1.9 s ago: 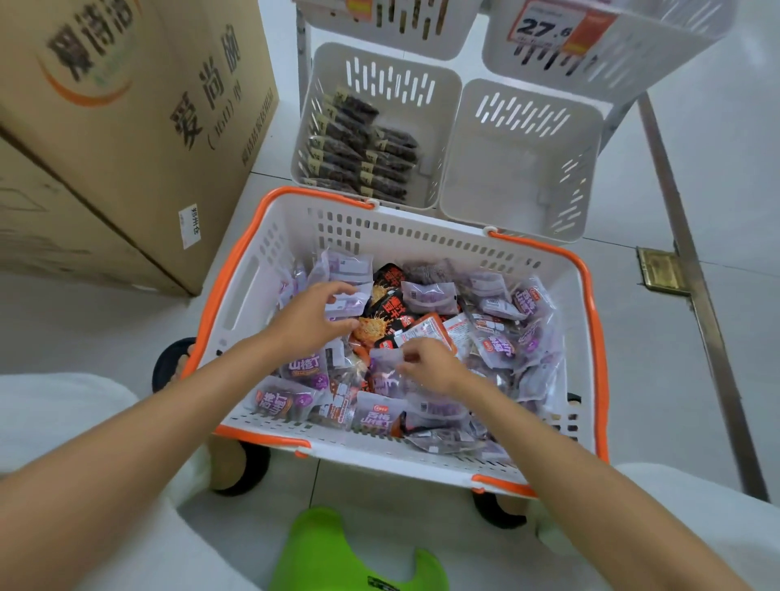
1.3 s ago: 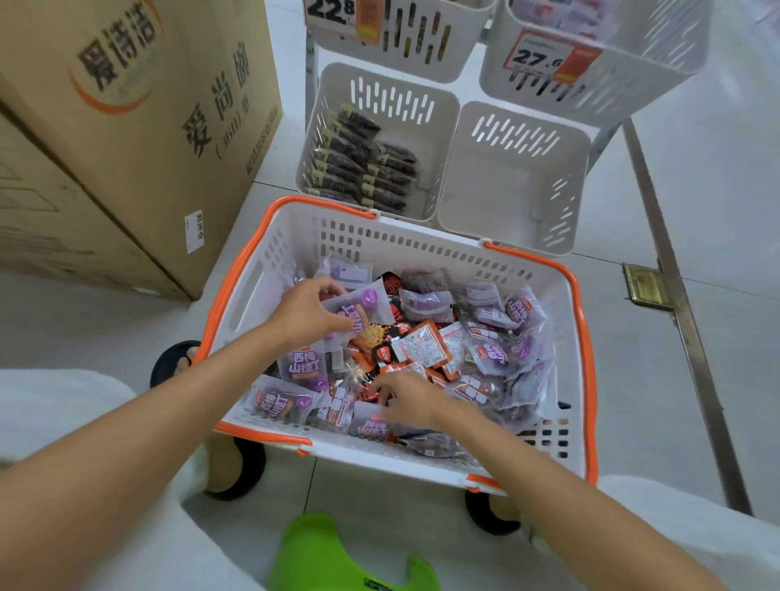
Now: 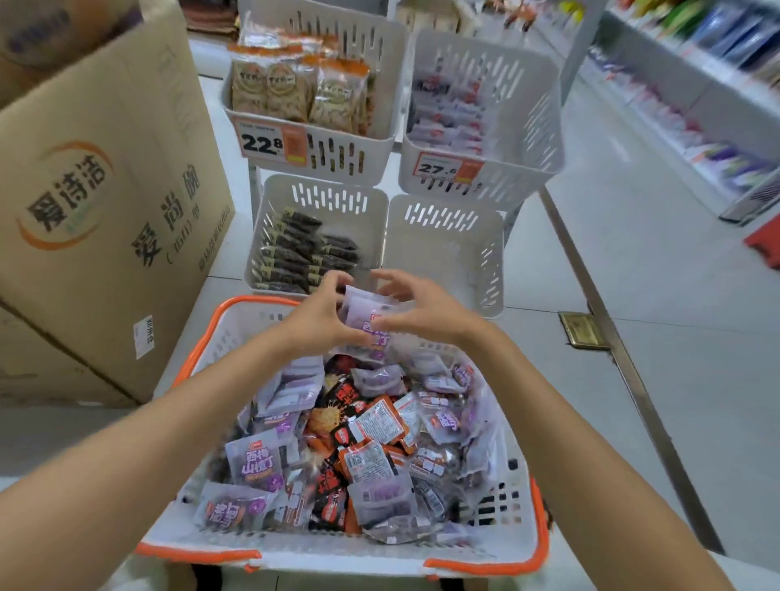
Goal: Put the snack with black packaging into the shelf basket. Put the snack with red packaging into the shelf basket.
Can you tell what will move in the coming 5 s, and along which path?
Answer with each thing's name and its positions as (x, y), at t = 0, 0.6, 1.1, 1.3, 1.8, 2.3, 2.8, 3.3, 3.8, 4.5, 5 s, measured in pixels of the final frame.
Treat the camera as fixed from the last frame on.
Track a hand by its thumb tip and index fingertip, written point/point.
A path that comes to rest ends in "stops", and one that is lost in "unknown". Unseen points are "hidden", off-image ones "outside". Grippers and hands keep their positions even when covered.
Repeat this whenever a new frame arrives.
purple snack packet: (364, 317) (547, 121) (495, 169) (489, 165) (493, 152) hidden hidden hidden hidden hidden hidden
purple snack packet: (372, 331) (543, 132) (493, 174) (487, 171) (487, 157) hidden hidden hidden hidden hidden hidden
black and orange snack packet: hidden hidden hidden hidden hidden hidden hidden (275, 402) (286, 398) (249, 400) (300, 371)
black and orange snack packet: (373, 424) (373, 424) (373, 424) (373, 424) (373, 424) (373, 424) (373, 424) (357, 443) (329, 362) (275, 392) (308, 367)
black and orange snack packet: hidden hidden hidden hidden hidden hidden hidden hidden (353, 446) (351, 446) (322, 342)
left hand: (378, 342)/(359, 281) (484, 186)/(481, 125) (470, 178)/(473, 139) (468, 181)/(474, 137) (463, 185)/(468, 142) (313, 390)/(308, 363) (312, 379)/(310, 397) (283, 416)/(281, 394) (301, 384)/(307, 380) (270, 396)/(273, 384) (288, 340)/(317, 349)
right hand: (369, 329)/(369, 277) (546, 127)/(555, 102) (498, 168)/(502, 165) (495, 163)/(496, 163) (499, 156)/(500, 137) (381, 440)/(375, 412) (357, 392)/(355, 382) (383, 438)/(367, 421) (333, 374)/(328, 354) (360, 441)/(363, 434) (339, 357)/(354, 345)

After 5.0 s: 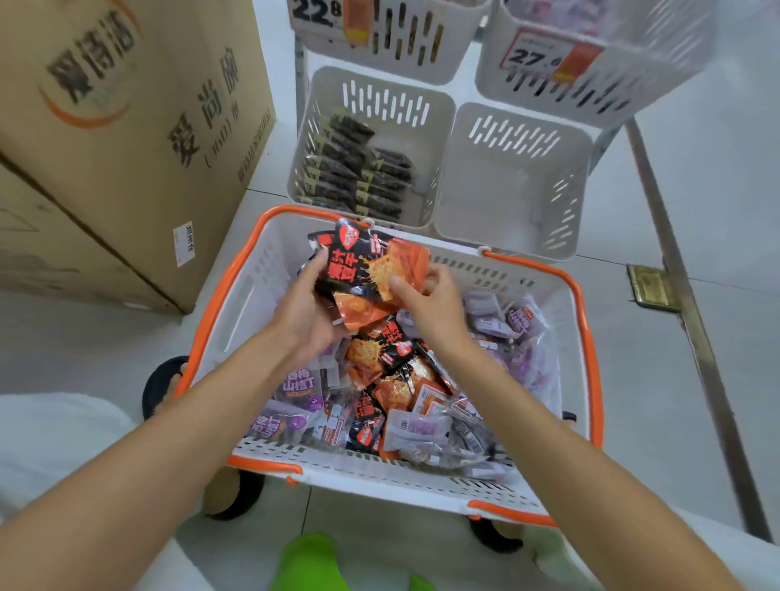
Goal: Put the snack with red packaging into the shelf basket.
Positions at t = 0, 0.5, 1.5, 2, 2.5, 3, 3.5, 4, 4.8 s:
black and orange snack packet: (349, 292) (408, 237) (457, 233) stops
black and orange snack packet: (357, 290) (403, 232) (458, 231) stops
black and orange snack packet: (377, 262) (396, 218) (461, 227) (454, 226) stops
black and orange snack packet: (374, 350) (374, 350) (374, 350) (374, 350) (387, 330) (331, 303) (327, 287) (360, 296) (348, 263)
black and orange snack packet: (400, 385) (400, 385) (400, 385) (400, 385) (400, 385) (391, 386) (379, 381) (404, 287) (378, 279)
left hand: (338, 256)/(369, 271) (433, 263)/(426, 247) (439, 230)/(441, 182) (409, 232)/(412, 202) (368, 321)/(358, 268) (335, 313)/(334, 302) (330, 293)/(330, 285) (378, 302)/(376, 279) (366, 264)/(368, 266)
right hand: (392, 282)/(409, 271) (422, 228)/(436, 203) (456, 235)/(454, 228) (429, 273)/(428, 252) (398, 322)/(405, 329) (389, 401)/(379, 373) (390, 354)/(395, 356) (414, 264)/(402, 263) (395, 298)/(393, 278)

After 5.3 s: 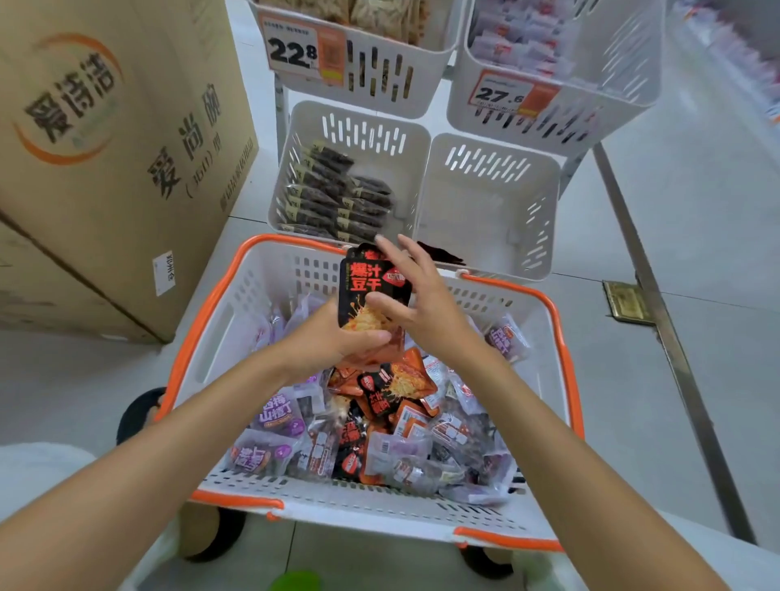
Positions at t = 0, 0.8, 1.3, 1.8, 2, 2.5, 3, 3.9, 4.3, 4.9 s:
black and orange snack packet: (368, 299) (443, 243) (436, 246) stops
black and orange snack packet: (373, 305) (450, 238) (440, 238) stops
clear packet of dark snacks: hidden hidden hidden hidden (337, 398) (370, 335) (326, 320) (354, 361) (354, 337) (320, 301)
clear packet of dark snacks: hidden hidden hidden hidden hidden (410, 477) (410, 477) (428, 467) (385, 372) (341, 288)
left hand: (386, 337)/(380, 290) (420, 255)/(416, 224) (409, 244)/(407, 223) (306, 308)/(309, 287) (273, 330)/(277, 309) (338, 336)/(324, 292) (320, 325)/(318, 292) (358, 367)/(356, 358) (377, 376)/(380, 338) (326, 333)/(338, 302)
right hand: (367, 297)/(380, 234) (453, 247)/(452, 239) (447, 242)/(446, 220) (386, 366)/(381, 329) (320, 403)/(336, 401) (397, 333)/(396, 329) (341, 348)/(356, 299) (414, 451)/(411, 451) (381, 346)/(376, 340) (353, 288)/(352, 260)

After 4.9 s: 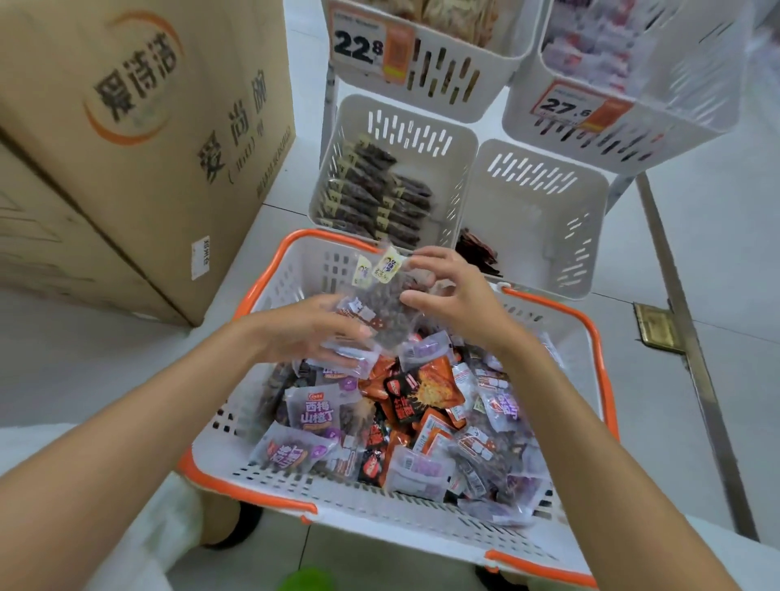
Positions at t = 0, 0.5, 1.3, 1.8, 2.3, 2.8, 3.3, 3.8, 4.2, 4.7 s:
clear packet of dark snacks: (366, 305) (398, 254) (416, 177) stops
clear packet of dark snacks: (395, 296) (407, 246) (417, 162) stops
purple snack packet: hidden (349, 356) (349, 356) (349, 356) (349, 356) (353, 323) (297, 292) (464, 226) (683, 94) (648, 121)
purple snack packet: (314, 411) (314, 411) (314, 411) (314, 411) (314, 411) (314, 411) (328, 405) (489, 222) (719, 78) (658, 109)
left hand: (372, 339)/(383, 307) (398, 281)/(410, 258) (383, 191)/(370, 140) (375, 187)/(367, 146) (355, 289)/(350, 254) (346, 350)/(345, 301) (287, 314)/(290, 310) (465, 274)/(462, 243) (656, 148)/(652, 78) (640, 105)/(615, 58)
right hand: (402, 295)/(401, 266) (410, 273)/(395, 233) (404, 179)/(417, 160) (405, 187)/(420, 158) (411, 332)/(408, 289) (365, 315)/(368, 326) (337, 393)/(342, 398) (478, 241)/(514, 178) (710, 102)/(732, 78) (649, 92)/(655, 110)

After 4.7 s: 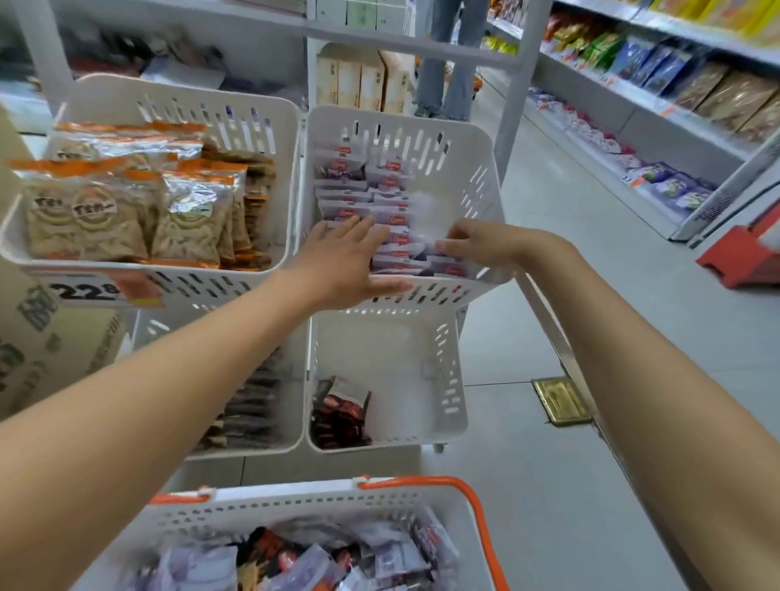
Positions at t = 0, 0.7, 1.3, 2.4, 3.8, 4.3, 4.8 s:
black and orange snack packet: outside outside outside outside (335, 404) (336, 406) (340, 400)
black and orange snack packet: hidden hidden hidden outside (338, 389) stops
left hand: (412, 282)/(390, 223) (292, 542)/(286, 484) outside outside/(160, 577) (315, 444)/(313, 388) (316, 445)/(313, 386) (309, 436)/(299, 395)
right hand: (432, 246)/(449, 253) (357, 564)/(348, 515) outside outside (344, 424)/(338, 384) (333, 428)/(332, 379) (332, 426)/(339, 373)

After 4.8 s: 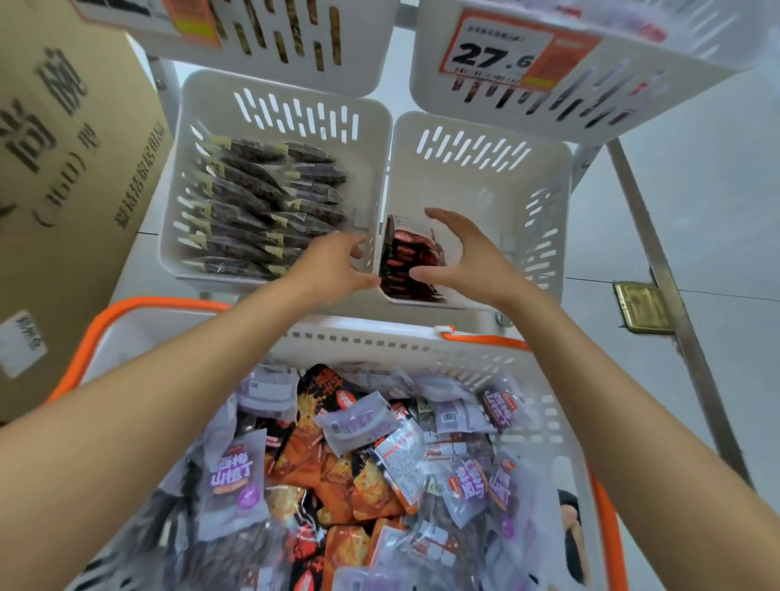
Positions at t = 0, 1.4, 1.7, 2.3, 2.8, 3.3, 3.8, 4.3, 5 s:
purple snack packet: (268, 392) (210, 359) (334, 285) outside (609, 33) (661, 7) stops
purple snack packet: (357, 422) (265, 345) (363, 297) outside (613, 7) outside stops
purple snack packet: (464, 484) (464, 484) (464, 484) (464, 484) (464, 484) (464, 484) (465, 483) (372, 458) (326, 434)
purple snack packet: hidden hidden hidden hidden hidden hidden hidden (470, 525) (346, 466)
left hand: (381, 279)/(370, 235) (227, 406)/(244, 368) (367, 363)/(376, 332) (645, 7)/outside (592, 2)/outside (570, 31)/outside (349, 435)/(345, 381) (391, 497)/(390, 477) (389, 500)/(353, 423)
right hand: (412, 270)/(424, 212) (259, 401)/(269, 366) (358, 337)/(417, 185) outside (616, 10)/outside (637, 12)/outside (485, 489)/(487, 428) (444, 495)/(436, 402) (352, 434)/(339, 407)

